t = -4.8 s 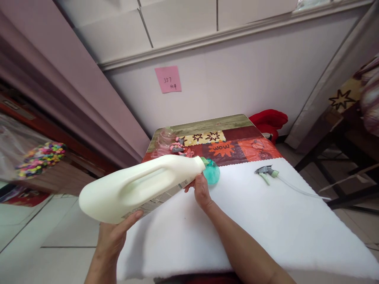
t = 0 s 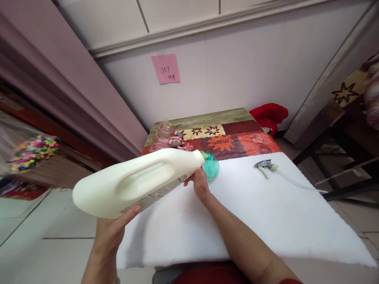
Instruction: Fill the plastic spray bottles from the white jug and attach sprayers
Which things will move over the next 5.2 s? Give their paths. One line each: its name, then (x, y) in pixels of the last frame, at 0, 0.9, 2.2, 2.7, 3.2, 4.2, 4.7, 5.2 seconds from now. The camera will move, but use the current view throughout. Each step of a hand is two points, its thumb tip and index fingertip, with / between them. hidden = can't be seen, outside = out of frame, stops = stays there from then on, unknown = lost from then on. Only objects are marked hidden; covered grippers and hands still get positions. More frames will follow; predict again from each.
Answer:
white detergent jug: (138, 183) (138, 183) (139, 182) (138, 182) (138, 182) (145, 180) (126, 188) (129, 174)
right hand: (198, 167)/(188, 167) (198, 167)/(188, 166) (198, 167)/(189, 167) (198, 167)/(188, 166) (198, 167)/(188, 166) (150, 185)/(162, 159) (152, 200)/(158, 173) (258, 193)/(256, 192)

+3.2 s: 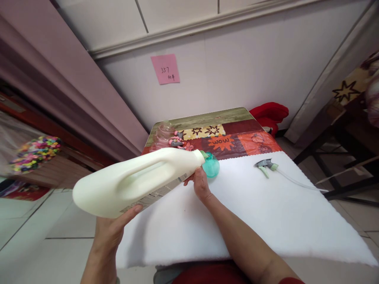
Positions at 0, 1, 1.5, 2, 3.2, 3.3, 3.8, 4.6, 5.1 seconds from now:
white detergent jug: (139, 182) (149, 179) (132, 186) (132, 174) (129, 176) stops
teal plastic spray bottle: (211, 166) (211, 166) (211, 166) (211, 166) (211, 166) (211, 166) (211, 166) (195, 165) (189, 176)
green and gray trigger sprayer: (266, 165) (266, 165) (266, 165) (266, 165) (260, 124) (255, 113) (221, 129) (207, 110) (196, 106)
right hand: (198, 167)/(188, 166) (150, 185)/(162, 159) (153, 200)/(158, 173) (258, 193)/(256, 192) (257, 128)/(252, 129) (244, 117)/(237, 118) (217, 127)/(217, 129) (197, 117)/(195, 124) (182, 114)/(177, 123)

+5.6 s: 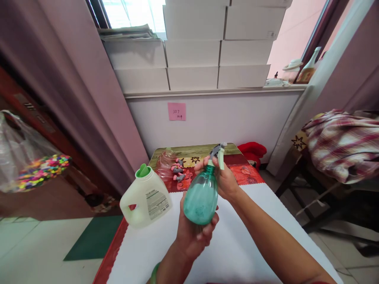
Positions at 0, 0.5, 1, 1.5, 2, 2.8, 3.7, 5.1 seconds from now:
teal plastic spray bottle: (201, 198) (201, 200) (199, 201) (195, 201) (198, 195) (191, 195) (196, 195) (198, 214)
green and gray trigger sprayer: (217, 153) (220, 153) (217, 156) (216, 160) (225, 157) (221, 160) (226, 158) (203, 182)
left hand: (190, 193)/(216, 209) (187, 193)/(220, 208) (182, 193)/(212, 207) (206, 214)/(181, 196) (178, 202)/(177, 183) (199, 205)/(182, 199) (183, 202)/(198, 193) (191, 196)/(203, 196)
right hand: (213, 157)/(208, 163) (215, 156)/(209, 164) (212, 161)/(206, 168) (208, 164)/(204, 172) (217, 160)/(210, 166) (206, 161)/(199, 167) (209, 164)/(197, 169) (188, 195)/(197, 205)

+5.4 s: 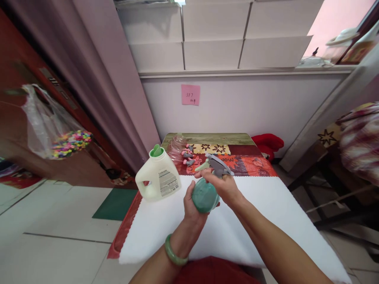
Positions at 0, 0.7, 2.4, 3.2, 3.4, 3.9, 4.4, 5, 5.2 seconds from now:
teal plastic spray bottle: (207, 192) (207, 184) (261, 159) stops
green and gray trigger sprayer: (216, 165) (206, 156) (266, 146) stops
clear pink spray bottle: hidden hidden (177, 161) (176, 160) (177, 158) (208, 178) (203, 200) (223, 226) (222, 219)
pink and gray trigger sprayer: (189, 162) (189, 162) (189, 162) (185, 164) (186, 162) (221, 171) (220, 181) (284, 274) outside
right hand: (200, 171)/(197, 178) (199, 196)/(209, 171) (261, 161)/(276, 156) (189, 167)/(186, 161) (192, 162)/(189, 159) (223, 160)/(224, 156) (233, 188)/(232, 169) (242, 186)/(237, 200) (248, 184)/(240, 201)

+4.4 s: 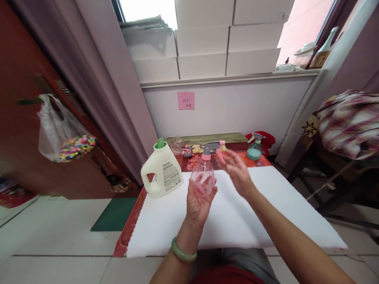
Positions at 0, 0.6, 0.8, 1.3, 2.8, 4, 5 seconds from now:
clear pink spray bottle: (203, 177) (220, 188) (220, 189) (222, 199) (217, 193) (215, 166) (214, 168)
pink and gray trigger sprayer: (214, 148) (252, 168) (257, 168) (249, 165) (284, 146) (251, 171) (248, 173)
left hand: (192, 177)/(203, 176) (217, 197)/(210, 179) (227, 203)/(212, 185) (206, 185)/(235, 202) (212, 201)/(215, 193) (222, 176)/(209, 165) (154, 192)/(141, 194)
right hand: (227, 163)/(226, 151) (234, 159)/(232, 174) (239, 156)/(235, 173) (229, 161)/(234, 178) (262, 137)/(263, 148) (250, 174)/(251, 169) (187, 182)/(192, 173)

